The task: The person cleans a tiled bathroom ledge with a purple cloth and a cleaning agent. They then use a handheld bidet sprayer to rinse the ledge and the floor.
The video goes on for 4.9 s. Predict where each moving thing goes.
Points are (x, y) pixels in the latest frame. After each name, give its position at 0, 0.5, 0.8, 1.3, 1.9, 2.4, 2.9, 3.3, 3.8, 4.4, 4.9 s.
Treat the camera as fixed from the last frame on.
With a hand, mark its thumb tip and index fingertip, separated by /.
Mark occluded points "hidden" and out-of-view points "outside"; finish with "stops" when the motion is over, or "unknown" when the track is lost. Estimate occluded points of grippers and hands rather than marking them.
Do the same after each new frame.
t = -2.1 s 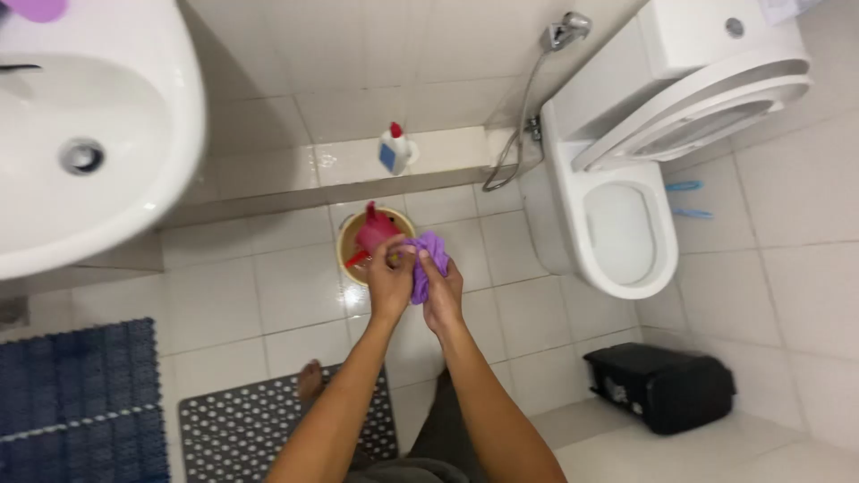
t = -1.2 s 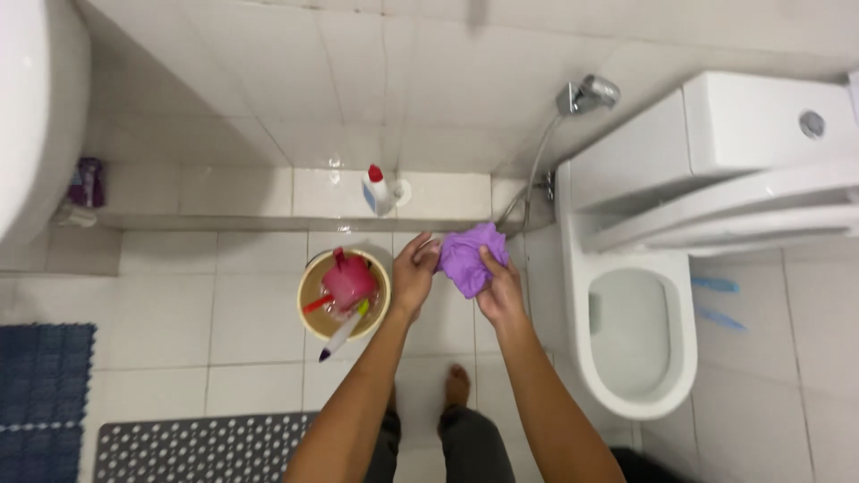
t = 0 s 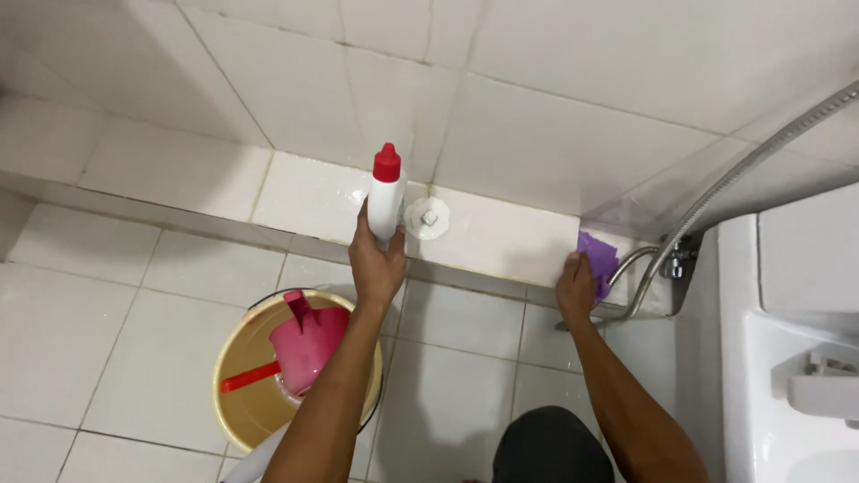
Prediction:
purple cloth: (596, 260) (547, 231) (461, 230) (517, 258) (541, 258) (541, 258) (507, 254) (445, 221) (314, 185) (264, 154) (392, 162)
white cleaner bottle with red cap: (385, 199) (385, 195) (387, 195) (482, 223) (596, 221) (643, 249) (636, 253) (611, 219) stops
left hand: (401, 225)/(371, 193) (399, 228)/(378, 202) (400, 228)/(380, 207) (482, 258)/(469, 229) (576, 259)/(550, 219) (610, 294)/(592, 250) (488, 270)/(486, 247) (376, 258)/(363, 222) (304, 206)/(282, 185) (270, 190)/(231, 174) (340, 193)/(309, 164)
right hand: (574, 255)/(571, 257) (536, 205)/(524, 209) (466, 253)/(462, 220) (490, 270)/(501, 253) (532, 290)/(541, 267) (592, 265)/(607, 265) (602, 262)/(624, 257) (456, 233)/(459, 199) (344, 227)/(332, 198) (298, 161)/(305, 144) (440, 180)/(421, 172)

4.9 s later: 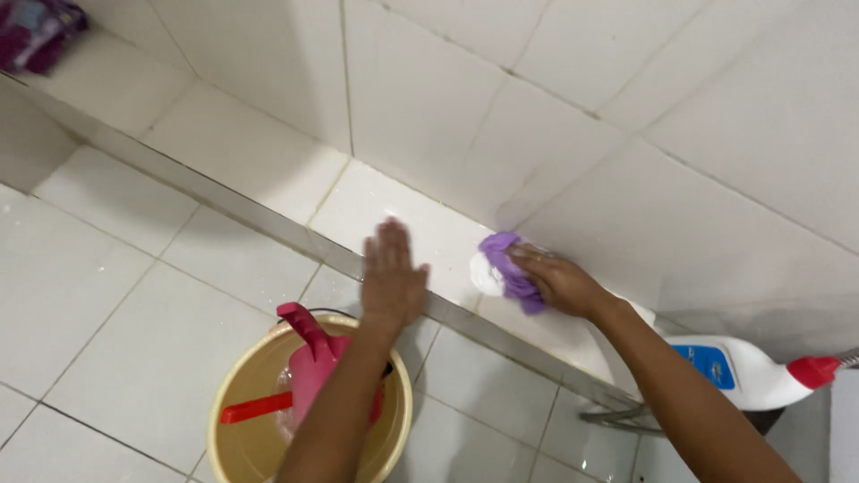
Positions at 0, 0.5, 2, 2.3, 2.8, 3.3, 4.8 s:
purple cloth: (514, 268) (637, 337) (665, 178) (586, 221) (631, 63) hidden (620, 313)
left hand: (425, 264)/(400, 226) (478, 277)/(458, 238) (494, 305)/(475, 258) (492, 314)/(473, 263) (494, 310)/(467, 258) (476, 290)/(422, 223) (534, 303)/(527, 263)
right hand: (528, 277)/(509, 261) (613, 344)/(621, 316) (635, 157)/(641, 135) (545, 202)/(518, 187) (584, 86)/(566, 51) unknown

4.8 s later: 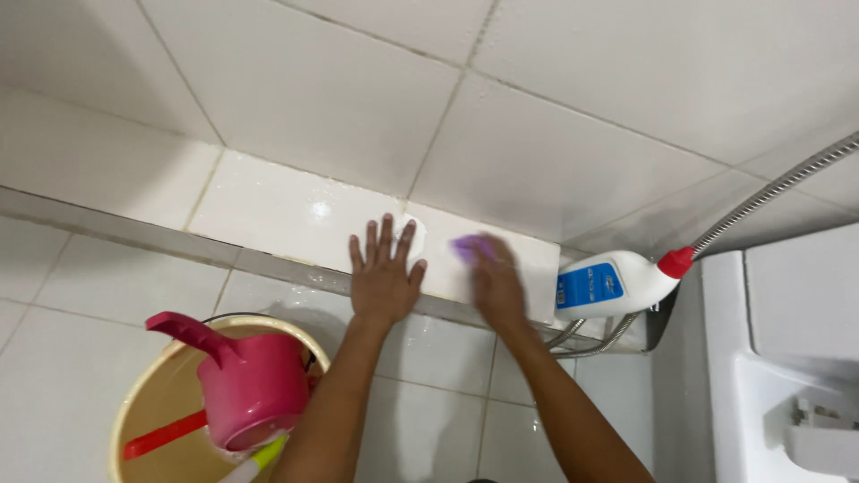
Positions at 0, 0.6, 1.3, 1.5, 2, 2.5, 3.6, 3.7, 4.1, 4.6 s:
purple cloth: (475, 250) (423, 244) (351, 264) (371, 280) (254, 257) (93, 163) (113, 172) (87, 176) (128, 179) (64, 172)
left hand: (423, 260)/(409, 221) (399, 260)/(381, 223) (342, 287)/(316, 246) (296, 284)/(274, 250) (237, 267)/(212, 230) (103, 228)/(89, 186) (133, 227)/(86, 188) (139, 228)/(60, 180) (140, 252)/(36, 174) (119, 245)/(7, 167)
right hand: (475, 260)/(464, 239) (427, 255)/(425, 230) (355, 289)/(338, 255) (375, 304)/(359, 266) (258, 267)/(245, 234) (86, 196)/(85, 160) (105, 170)/(92, 144) (94, 180)/(73, 160) (140, 181)/(128, 165) (69, 177)/(58, 156)

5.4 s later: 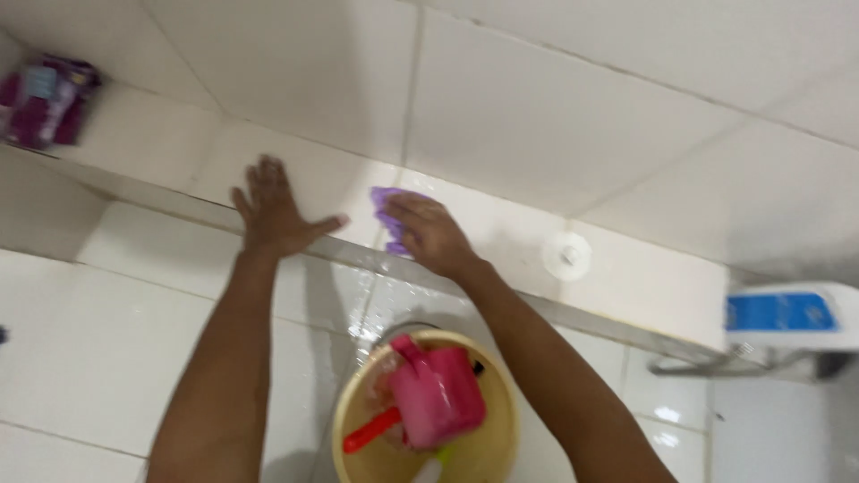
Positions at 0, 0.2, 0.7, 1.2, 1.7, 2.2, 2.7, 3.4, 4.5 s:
purple cloth: (393, 217) (500, 227) (573, 289) (629, 309) (701, 289) (674, 285) (589, 296) (457, 257) (438, 227)
left hand: (345, 225)/(277, 163) (392, 217)/(353, 170) (464, 243)/(442, 198) (462, 246)/(438, 200) (461, 246)/(438, 203) (464, 247)/(437, 203) (471, 253)/(442, 203) (439, 242)/(432, 204) (435, 239)/(422, 204)
right hand: (402, 231)/(383, 208) (492, 237)/(490, 211) (573, 305)/(581, 275) (629, 322)/(641, 293) (700, 285)/(720, 269) (673, 299)/(698, 282) (597, 310)/(611, 282) (464, 273)/(463, 246) (443, 230)/(438, 206)

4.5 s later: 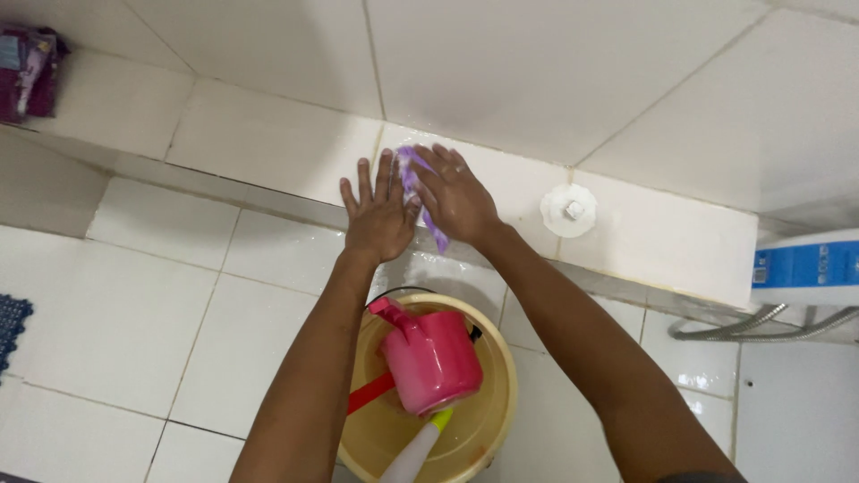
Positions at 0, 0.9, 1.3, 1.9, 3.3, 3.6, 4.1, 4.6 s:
purple cloth: (417, 186) (486, 199) (427, 170) (537, 239) (698, 250) (613, 224) (621, 220) (681, 246)
left hand: (417, 200)/(403, 163) (330, 166)/(296, 135) (392, 174)/(370, 138) (435, 204)/(415, 157) (603, 276)/(598, 230) (591, 281)/(596, 230) (597, 277)/(592, 230) (598, 269)/(597, 229)
right hand: (422, 189)/(417, 164) (485, 223)/(492, 190) (434, 187)/(429, 159) (535, 257)/(546, 238) (686, 257)/(701, 235) (618, 243)/(634, 216) (629, 234)/(640, 209) (682, 261)/(705, 239)

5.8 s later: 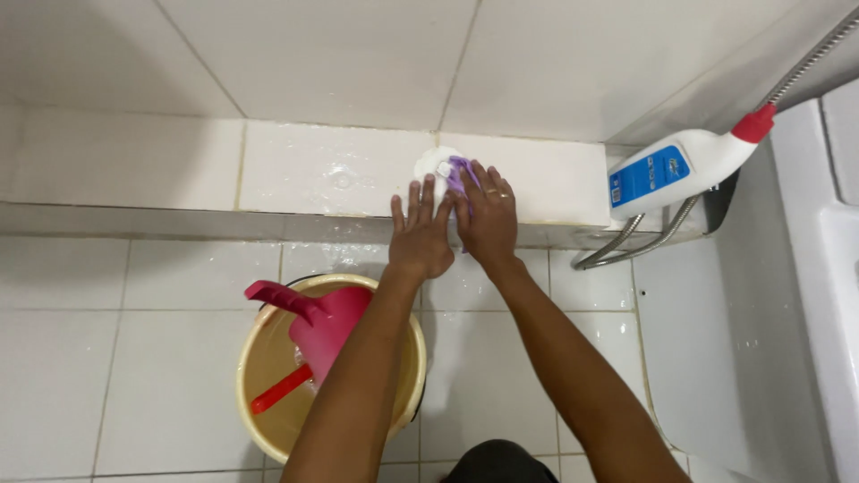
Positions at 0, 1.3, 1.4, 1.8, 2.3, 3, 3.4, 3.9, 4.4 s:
purple cloth: (462, 178) (297, 179) (289, 157) (277, 178) (290, 201) (258, 211) (214, 209) (266, 206) (214, 227)
left hand: (441, 245)/(449, 190) (273, 235)/(239, 181) (269, 233)/(235, 184) (226, 219)/(210, 199) (188, 247)/(180, 225) (137, 294)/(132, 281) (102, 326)/(88, 307) (66, 353)/(64, 331) (185, 364)/(165, 340)
right hand: (461, 195)/(468, 169) (294, 189)/(286, 164) (289, 176)/(283, 147) (277, 188)/(271, 160) (299, 225)/(277, 192) (270, 235)/(242, 205) (231, 237)/(204, 199) (269, 234)/(252, 194) (233, 246)/(200, 221)

